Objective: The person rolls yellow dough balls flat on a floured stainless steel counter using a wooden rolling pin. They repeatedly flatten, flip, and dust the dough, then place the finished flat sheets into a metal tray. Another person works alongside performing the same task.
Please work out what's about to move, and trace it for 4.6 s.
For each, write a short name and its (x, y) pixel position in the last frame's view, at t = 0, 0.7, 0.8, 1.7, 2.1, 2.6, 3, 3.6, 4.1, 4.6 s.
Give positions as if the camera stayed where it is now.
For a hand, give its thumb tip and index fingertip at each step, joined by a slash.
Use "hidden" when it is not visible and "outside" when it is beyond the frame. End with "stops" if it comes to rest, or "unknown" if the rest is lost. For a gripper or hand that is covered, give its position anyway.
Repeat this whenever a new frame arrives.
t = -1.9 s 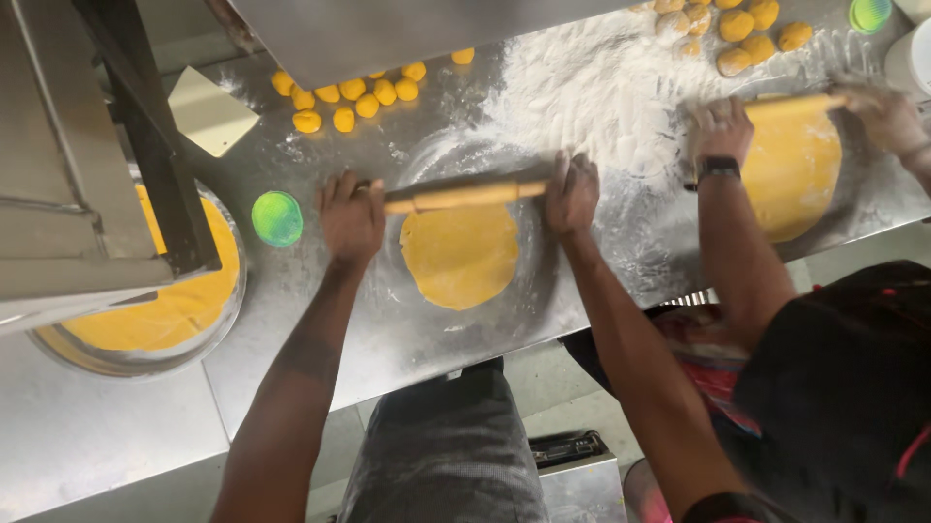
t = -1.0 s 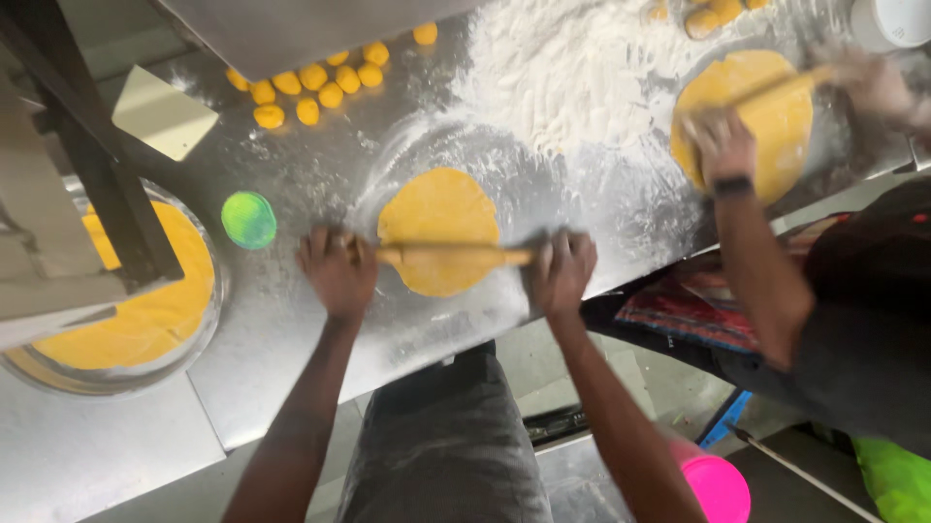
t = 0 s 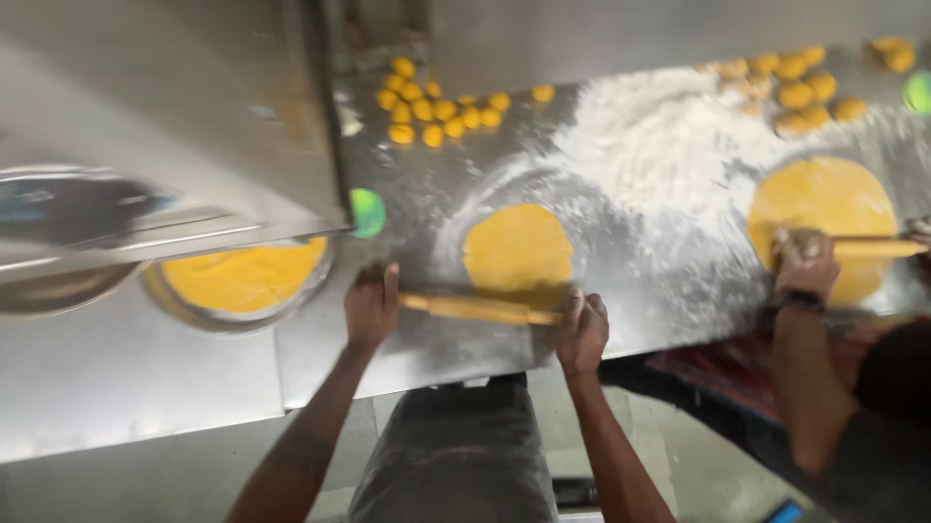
wooden rolling pin: (477, 309) (380, 324) (379, 324) (282, 311) (304, 276) (309, 261) (304, 260) stops
round green scrubber brush: (365, 214) (371, 214) (376, 212) (380, 218) (516, 253) (598, 259) (519, 250) (479, 227) (500, 267) (478, 268)
left hand: (388, 272)/(386, 284) (375, 368)/(350, 360) (370, 368)/(353, 363) (297, 366)/(285, 372) (323, 335)/(302, 328) (319, 322)/(296, 321) stops
right hand: (573, 291)/(565, 303) (385, 235)/(390, 203) (384, 229)/(385, 180) (385, 228)/(393, 182) (519, 243)/(523, 224) (555, 247)/(600, 230) (494, 272)/(528, 233) (447, 259)/(471, 211) (476, 286)/(508, 248) (453, 291)/(481, 248)

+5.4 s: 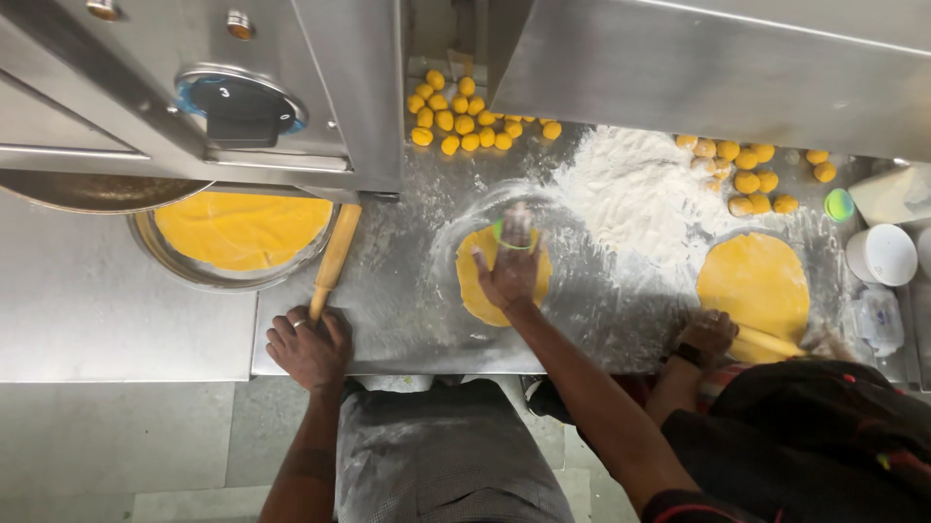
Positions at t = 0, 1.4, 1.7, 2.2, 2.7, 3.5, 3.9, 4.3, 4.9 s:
round green scrubber brush: (515, 234) (473, 262) (426, 349) (466, 285) (458, 293) (392, 218) stops
flat yellow dough sheet: (500, 275) (500, 275) (500, 275) (500, 275) (500, 275) (500, 275) (497, 272) (499, 272) (407, 334)
left hand: (330, 314)/(306, 313) (328, 312)/(300, 312) (427, 342)/(410, 327) (461, 275)/(449, 275) (453, 285)/(445, 279) (421, 298)/(399, 286) (444, 302)/(437, 295) (464, 278)/(467, 265) (400, 322)/(423, 304)
right hand: (476, 250)/(512, 213) (437, 293)/(464, 249) (446, 306)/(412, 332) (477, 295)/(472, 270) (492, 265)/(465, 275) (529, 244)/(538, 225) (529, 238)/(536, 232) (527, 247)/(537, 238) (413, 386)/(417, 369)

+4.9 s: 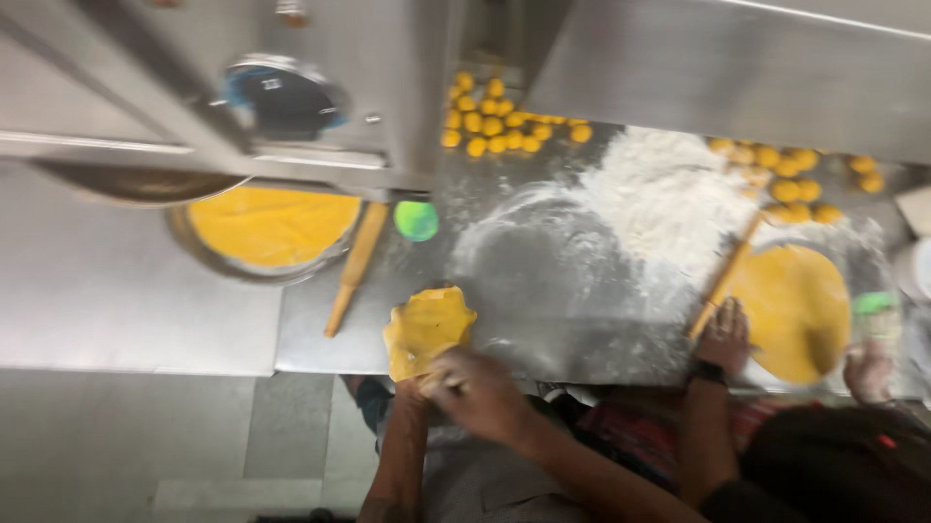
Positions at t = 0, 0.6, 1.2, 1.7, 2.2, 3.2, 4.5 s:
flat yellow dough sheet: (429, 333) (359, 320) (349, 313) (333, 310) (295, 348) (275, 231) (275, 231)
left hand: (421, 320)/(445, 303) (327, 307)/(360, 272) (313, 300)/(348, 267) (306, 302)/(322, 268) (303, 330)/(283, 296) (388, 290)/(352, 262) (402, 278)/(366, 252)
right hand: (434, 385)/(438, 368) (416, 339)/(409, 317) (408, 348)/(409, 341) (360, 382)/(356, 351) (408, 403)/(399, 378) (503, 244)/(503, 234) (658, 187)/(674, 181)

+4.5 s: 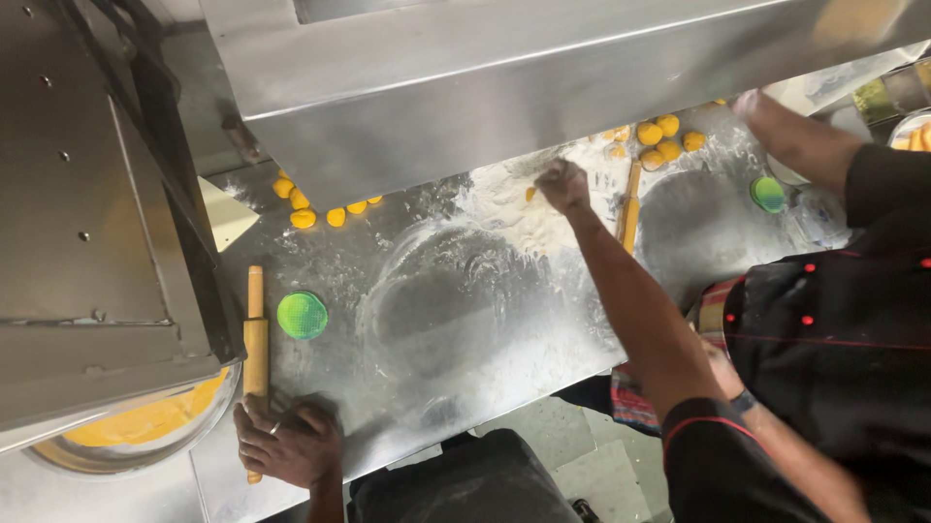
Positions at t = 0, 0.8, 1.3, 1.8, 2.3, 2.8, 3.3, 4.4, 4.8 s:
small yellow dough ball: (534, 192) (558, 180) (542, 189) (466, 301) (418, 349) (436, 343) stops
left hand: (295, 407)/(242, 401) (300, 407)/(248, 401) (298, 405)/(248, 399) (292, 419)/(239, 414) (285, 426)/(230, 423) (289, 420)/(232, 418) (290, 423)/(232, 422) (299, 420)/(240, 417) (294, 421)/(238, 416)
right hand: (535, 179)/(549, 166) (546, 193)/(551, 171) (543, 209)/(548, 169) (460, 303)/(457, 304) (420, 355)/(411, 343) (425, 348)/(450, 316) (434, 344)/(443, 315) (412, 300)/(433, 264) (396, 327)/(412, 286)

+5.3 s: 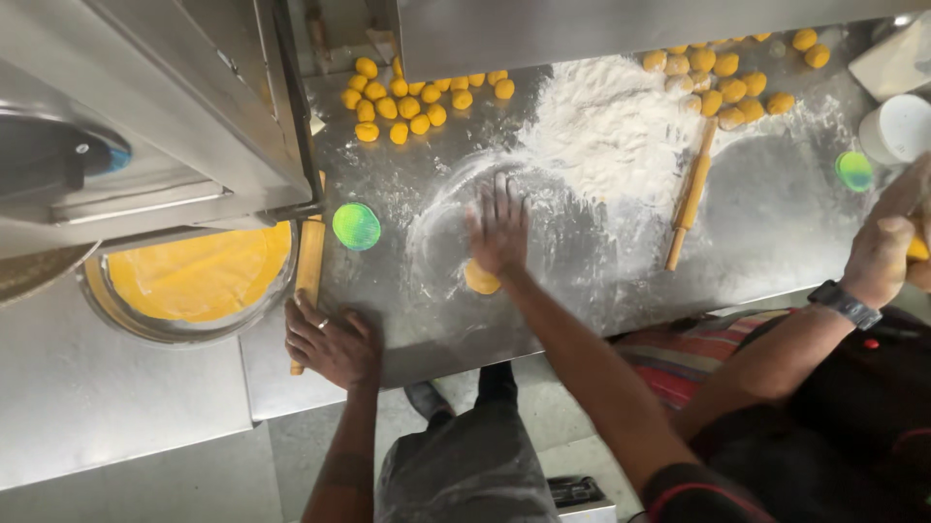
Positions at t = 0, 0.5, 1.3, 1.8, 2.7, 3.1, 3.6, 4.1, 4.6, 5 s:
wooden rolling pin: (308, 273) (308, 273) (335, 288) (492, 278) (489, 294) (469, 332) (476, 325) (480, 326) (481, 329) (463, 336)
small yellow dough ball: (483, 276) (487, 264) (499, 271) (490, 268) (490, 268) (488, 279) (623, 127) (599, 156) (587, 165) (561, 162)
left hand: (345, 309)/(298, 295) (347, 307)/(296, 292) (337, 348)/(329, 346) (438, 290)/(431, 299) (419, 297)/(413, 307) (407, 318)/(404, 329) (411, 313)/(407, 330) (411, 314)/(407, 331) (411, 316)/(408, 336) (387, 338)/(388, 343)
right hand: (458, 220)/(478, 185) (449, 243)/(465, 206) (450, 298)/(482, 261) (555, 243)/(559, 232) (559, 267)/(561, 262) (500, 269)/(499, 247) (622, 150)/(617, 141) (611, 150)/(620, 145) (604, 167)/(611, 157) (576, 166)/(571, 150)

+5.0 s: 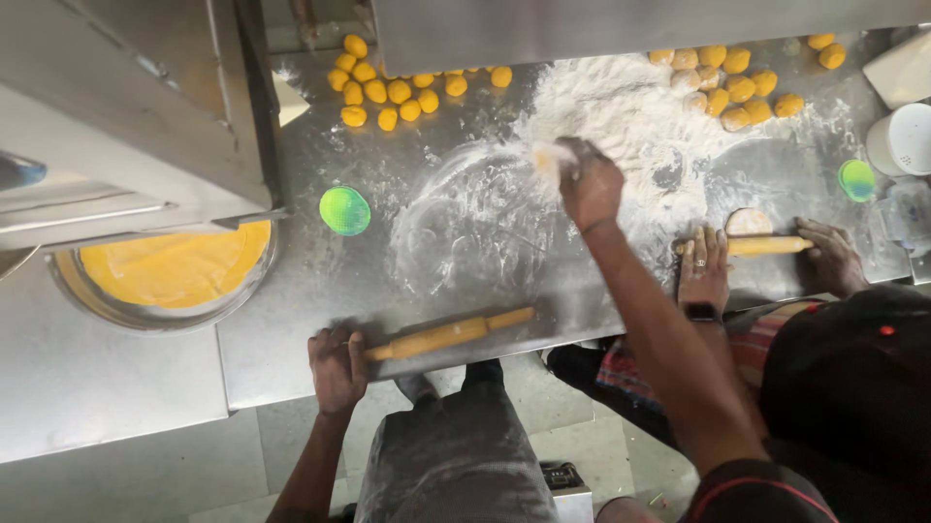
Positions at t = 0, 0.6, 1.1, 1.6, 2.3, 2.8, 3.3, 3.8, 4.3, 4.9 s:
wooden rolling pin: (438, 337) (431, 350) (496, 350) (485, 312) (468, 257) (476, 272) (475, 252) (454, 304) (445, 334) (469, 274)
small yellow dough ball: (548, 161) (486, 250) (438, 257) (426, 261) (469, 254) (469, 254) (469, 254) (467, 264) stops
left hand: (357, 338)/(359, 343) (354, 345)/(352, 357) (441, 307)/(436, 304) unknown
right hand: (562, 167)/(558, 149) (482, 262)/(490, 245) (414, 306)/(415, 272) (470, 292)/(472, 267) (534, 265)/(538, 251) (544, 252)/(552, 230) (551, 237)/(553, 228) (495, 276)/(496, 247) (518, 276)/(527, 269) (551, 259)/(553, 251)

